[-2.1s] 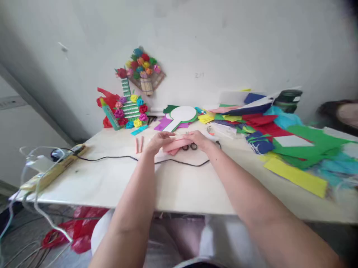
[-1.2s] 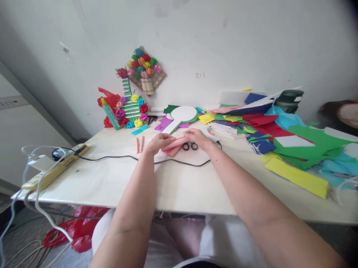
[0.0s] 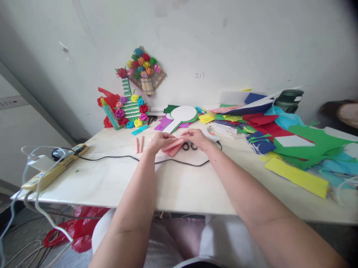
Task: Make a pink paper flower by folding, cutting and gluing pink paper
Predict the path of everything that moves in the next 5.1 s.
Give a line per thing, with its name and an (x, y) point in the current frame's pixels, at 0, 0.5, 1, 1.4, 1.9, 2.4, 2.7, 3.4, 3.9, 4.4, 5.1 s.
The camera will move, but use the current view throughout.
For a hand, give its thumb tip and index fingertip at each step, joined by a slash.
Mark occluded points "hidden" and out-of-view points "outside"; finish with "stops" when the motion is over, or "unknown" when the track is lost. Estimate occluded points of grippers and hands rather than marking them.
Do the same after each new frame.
folded pink paper: (175, 144) (174, 144) (175, 143) (176, 141) (175, 143) (175, 144) (175, 144) (168, 138) stops
left hand: (178, 139)/(175, 141) (179, 140)/(178, 140) (176, 138)/(175, 140) (170, 136)/(168, 139) (176, 137)/(175, 138) (178, 143)/(177, 144) (177, 143)/(176, 144) (169, 135)/(164, 137) (169, 135)/(167, 137) stops
right hand: (181, 137)/(181, 136) (180, 139)/(181, 137) (183, 136)/(183, 136) (186, 134)/(187, 134) (183, 137)/(183, 136) (182, 138)/(182, 136) (184, 135)/(185, 135) (188, 138)/(189, 138) (189, 143)/(190, 141) (193, 144)/(193, 140) (192, 146)/(191, 142)

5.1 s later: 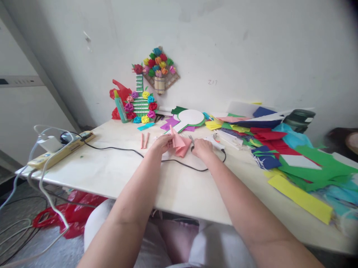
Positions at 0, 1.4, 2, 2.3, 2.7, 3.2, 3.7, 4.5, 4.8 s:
black-handled scissors: (192, 144) (188, 144) (193, 142) (196, 145) (201, 147) (201, 148) (195, 146) (192, 145) (192, 145)
right hand: (196, 149)/(195, 146) (181, 136)/(180, 141) (185, 138)/(187, 142) (190, 142)/(191, 149) (197, 146)/(195, 152) (195, 146)/(194, 153) (190, 143)/(190, 151) (185, 143)/(185, 149) (185, 142)/(185, 149)

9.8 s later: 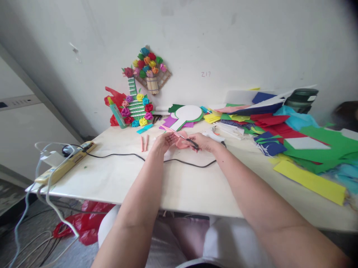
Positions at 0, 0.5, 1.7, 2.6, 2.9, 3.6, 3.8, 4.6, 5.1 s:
right hand: (182, 142)/(187, 146) (181, 141)/(187, 146) (181, 140)/(189, 145) (181, 142)/(186, 147) (181, 141)/(186, 146) (181, 141)/(185, 147) (181, 142)/(186, 147) (183, 135)/(182, 136) (182, 135)/(181, 138)

